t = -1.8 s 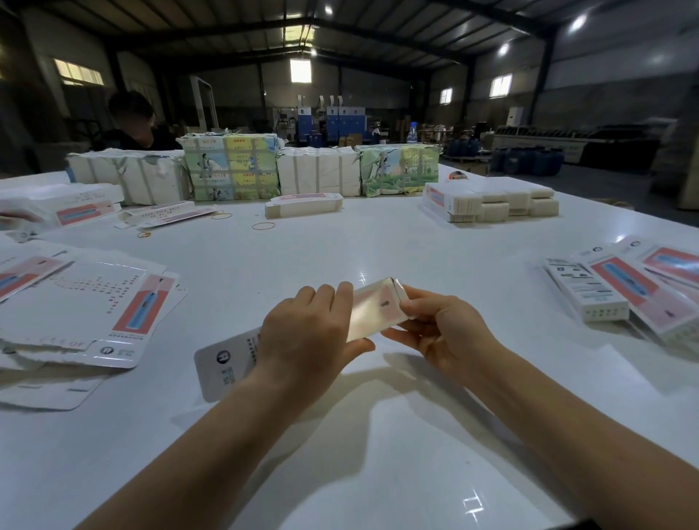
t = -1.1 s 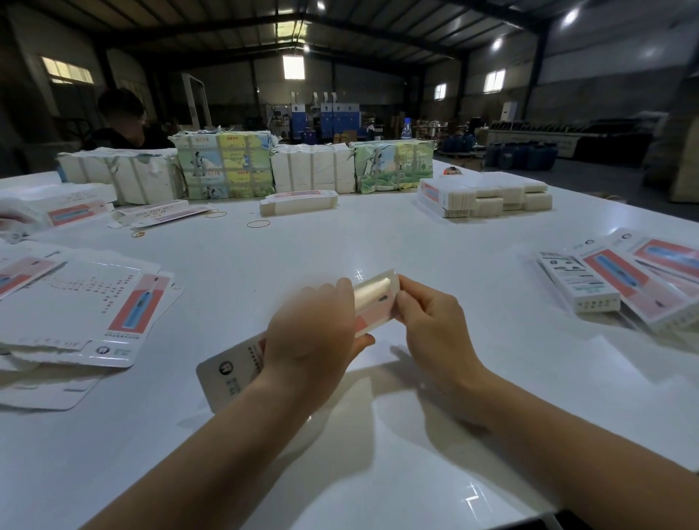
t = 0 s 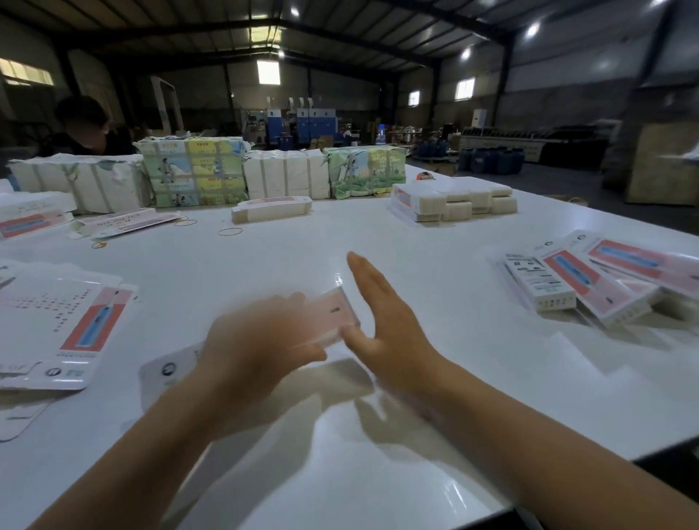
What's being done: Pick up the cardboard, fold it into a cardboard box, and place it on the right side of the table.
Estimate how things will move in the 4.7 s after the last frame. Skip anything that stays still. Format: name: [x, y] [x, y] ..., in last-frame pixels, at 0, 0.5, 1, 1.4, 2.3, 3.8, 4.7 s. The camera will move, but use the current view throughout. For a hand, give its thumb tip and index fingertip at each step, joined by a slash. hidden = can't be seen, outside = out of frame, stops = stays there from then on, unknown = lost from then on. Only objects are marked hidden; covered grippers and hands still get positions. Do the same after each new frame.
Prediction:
white and pink cardboard box: [257, 348] [463, 186] [643, 272] hidden hidden [592, 260] [592, 260]
white and pink cardboard box: [55, 328] [55, 328] [55, 328] [55, 328] [21, 327] [278, 319] [264, 344]
right hand: [338, 319]/[341, 258] [473, 221]/[467, 189] [633, 276]/[653, 256] [360, 284]/[348, 278] [326, 335]/[318, 340] [354, 281]/[325, 286] [325, 327]/[315, 322]

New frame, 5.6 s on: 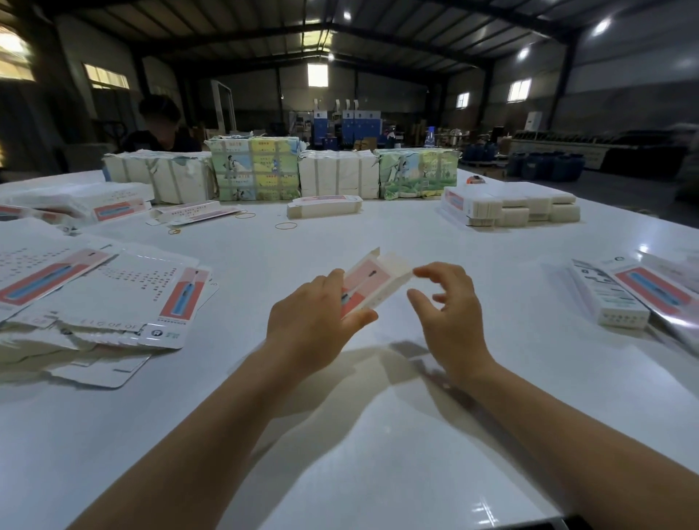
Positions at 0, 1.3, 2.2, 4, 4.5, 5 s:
white and pink cardboard box: [341, 301] [345, 314] [317, 318] [295, 336] outside outside
left hand: [373, 304]/[347, 278] [386, 317]/[364, 284] [385, 322]/[357, 279] [367, 354]/[358, 300] unknown
right hand: [411, 288]/[408, 274] [400, 285]/[432, 248] [388, 288]/[375, 267] [360, 344]/[355, 278] outside outside

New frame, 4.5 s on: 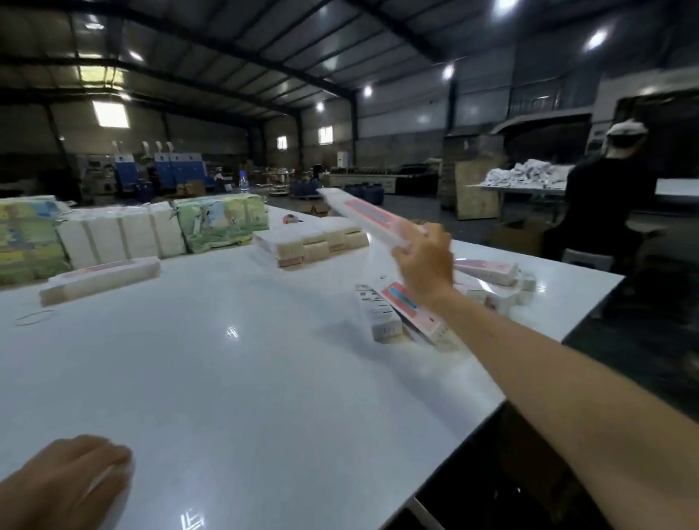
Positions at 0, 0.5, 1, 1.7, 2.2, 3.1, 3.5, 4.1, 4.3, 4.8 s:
white and pink cardboard box: [377, 221] [394, 304] stops
white and pink cardboard box: outside outside outside outside outside [52, 442] [32, 448] [13, 487] [23, 491] [2, 475]
right hand: [402, 244]/[407, 224] [408, 251]/[410, 230] [137, 433]/[130, 441] [138, 442]/[128, 450] [124, 436]/[116, 439] [171, 358]/[141, 378] [163, 375]/[134, 366] [155, 419]/[133, 417] [158, 419]/[145, 421] [194, 350]/[202, 334]

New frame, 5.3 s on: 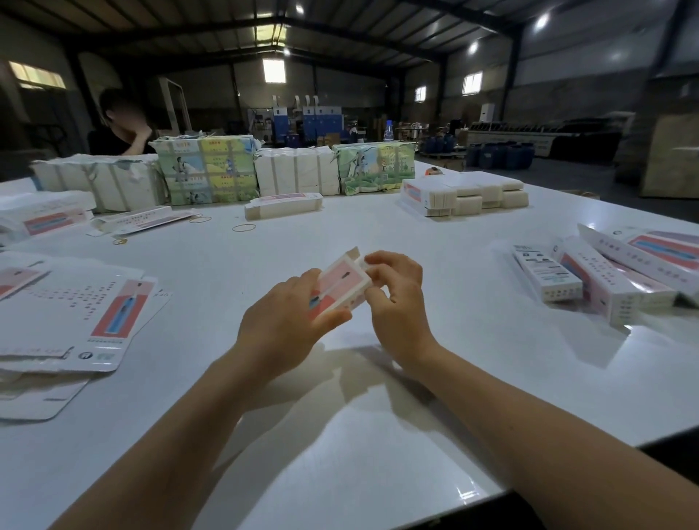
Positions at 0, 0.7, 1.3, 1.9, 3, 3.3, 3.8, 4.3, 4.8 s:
white and pink cardboard box: [306, 306] [294, 315] [281, 332] [274, 335] [276, 335] [264, 336] [403, 200] [661, 254] [637, 255]
left hand: [351, 309]/[327, 271] [347, 300]/[319, 273] [350, 315]/[321, 272] [338, 337]/[309, 290] [340, 335]/[307, 292] [338, 342]/[309, 288] [334, 339]/[327, 335] [330, 343]/[333, 340] [287, 338]/[301, 346]
right hand: [365, 279]/[349, 278] [355, 277]/[377, 238] [357, 268]/[339, 294] [361, 297]/[341, 305] [350, 277]/[347, 256] [326, 320]/[330, 249] [417, 228]/[424, 194] [665, 294]/[686, 266] [313, 327]/[304, 319]

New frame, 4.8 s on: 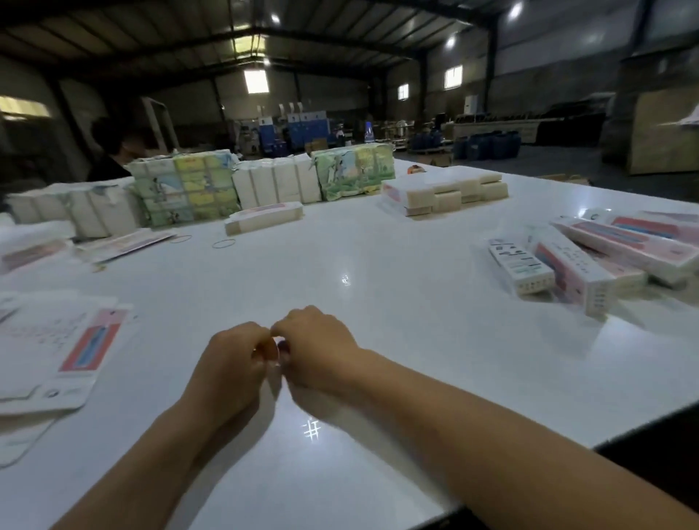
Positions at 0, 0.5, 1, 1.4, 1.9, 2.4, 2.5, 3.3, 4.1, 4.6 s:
white and pink cardboard box: [52, 348] [52, 348] [15, 353] [142, 306] [272, 326] [240, 331] [238, 334] [238, 322] [255, 338] [249, 339]
left hand: [256, 357]/[271, 363] [117, 331]/[58, 320] [80, 362]/[8, 343] [143, 297]/[148, 290] [296, 334]/[271, 289] [296, 350]/[275, 275] [296, 354]/[276, 277] [291, 310]/[265, 290] [311, 320]/[282, 316] [308, 325]/[283, 300]
right hand: [282, 343]/[274, 335] [278, 340]/[278, 349] [279, 342]/[273, 352] [281, 333]/[278, 336] [330, 283]/[322, 299] [306, 302]/[297, 288] [307, 311]/[296, 299] [321, 288]/[314, 277] [317, 299]/[310, 257] [311, 291]/[306, 295]

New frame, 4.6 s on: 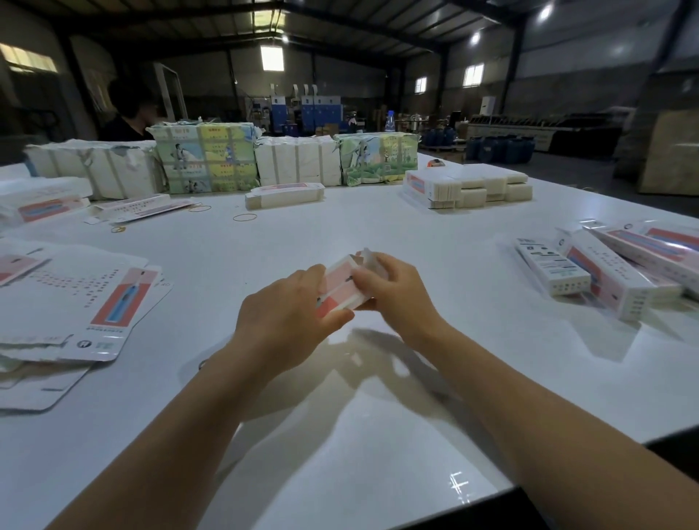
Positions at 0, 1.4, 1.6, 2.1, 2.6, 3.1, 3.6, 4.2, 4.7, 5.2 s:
white and pink cardboard box: [304, 308] [288, 319] [281, 321] [277, 331] [628, 165] outside stops
white and pink cardboard box: [79, 303] [79, 303] [79, 303] [79, 303] [79, 303] [79, 303] [79, 303] [80, 306] [73, 304] [379, 293]
left hand: [353, 302]/[326, 275] [353, 313]/[324, 266] [350, 316]/[322, 270] [333, 327]/[319, 289] [318, 330]/[328, 326] [336, 330]/[336, 333] [281, 299]/[290, 295] [106, 329]/[42, 319] [81, 326]/[38, 312] [322, 298]/[331, 273]
right hand: [356, 269]/[350, 273] [370, 249]/[363, 233] [364, 258]/[356, 239] [335, 323]/[315, 262] [653, 201]/[652, 174] [550, 203]/[542, 190] [336, 322]/[331, 321] [333, 317]/[328, 325] [333, 317]/[328, 330] [434, 245]/[422, 257]

